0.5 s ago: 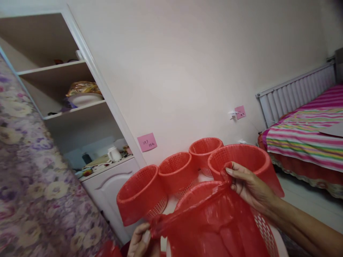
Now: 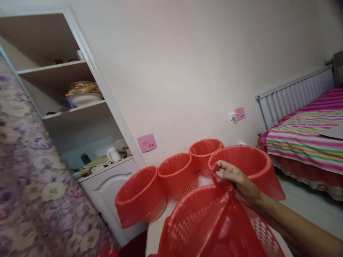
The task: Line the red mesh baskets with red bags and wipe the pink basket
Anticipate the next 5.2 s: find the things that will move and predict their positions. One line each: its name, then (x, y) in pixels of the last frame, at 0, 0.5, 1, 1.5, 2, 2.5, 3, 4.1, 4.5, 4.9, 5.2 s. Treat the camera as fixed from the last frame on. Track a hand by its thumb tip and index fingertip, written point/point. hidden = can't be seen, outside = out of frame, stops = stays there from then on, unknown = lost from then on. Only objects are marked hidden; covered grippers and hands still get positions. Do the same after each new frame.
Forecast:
red plastic bag: (220, 225) (208, 222) (204, 221) (201, 218) (205, 216) (204, 212) (206, 211) (207, 205) (216, 203) (224, 211) (221, 216)
right hand: (216, 173)/(215, 171) (237, 180)/(237, 178) (226, 169)/(223, 169) (239, 170)/(236, 167) (240, 173)/(237, 170) (246, 172)/(244, 169) (243, 174)/(241, 172) (243, 188)/(240, 193) (252, 172)/(249, 168) (256, 160)/(252, 153) (266, 162)/(259, 157)

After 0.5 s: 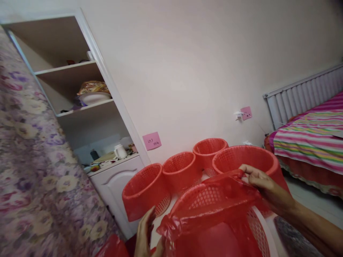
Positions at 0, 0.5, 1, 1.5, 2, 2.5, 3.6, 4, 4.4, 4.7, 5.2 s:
red plastic bag: (212, 218) (207, 217) (205, 214) (209, 213) (208, 208) (210, 208) (211, 203) (220, 200) (228, 208) (225, 213) (219, 222)
left hand: (164, 231)/(155, 210) (155, 215)/(161, 206) (150, 212)/(153, 207) (161, 214)/(162, 213) (151, 198)/(154, 195) (141, 204)/(142, 200) (189, 170)/(187, 174) (183, 177)/(180, 177) (188, 195)/(188, 178) (171, 210)/(173, 217) (130, 238)/(136, 215)
right hand: (242, 179)/(242, 177) (231, 167)/(228, 167) (244, 170)/(241, 166) (245, 172)/(242, 169) (251, 171)/(250, 168) (248, 173)/(246, 172) (248, 187)/(245, 192) (257, 172)/(254, 168) (262, 160)/(258, 152) (272, 162)/(265, 156) (277, 148)/(268, 148)

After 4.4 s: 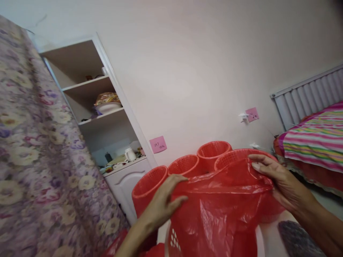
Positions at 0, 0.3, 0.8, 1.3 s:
red plastic bag: (220, 207) (218, 212) (210, 219) (206, 213)
left hand: (185, 195)/(186, 179) (172, 207)/(173, 214) (138, 227)/(142, 210) (164, 199)/(164, 193)
right hand: (252, 164)/(250, 157) (261, 167)/(257, 161) (265, 154)/(259, 153) (227, 176)/(219, 171)

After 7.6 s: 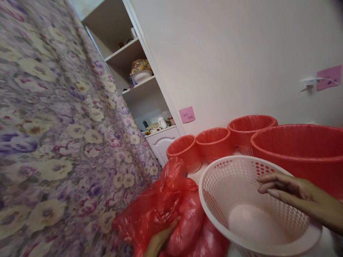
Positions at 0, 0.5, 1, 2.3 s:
red plastic bag: hidden hidden (152, 202) (152, 210)
right hand: (270, 193)/(258, 184) (272, 192)/(260, 182) (276, 195)/(265, 184) (298, 209)/(288, 196)

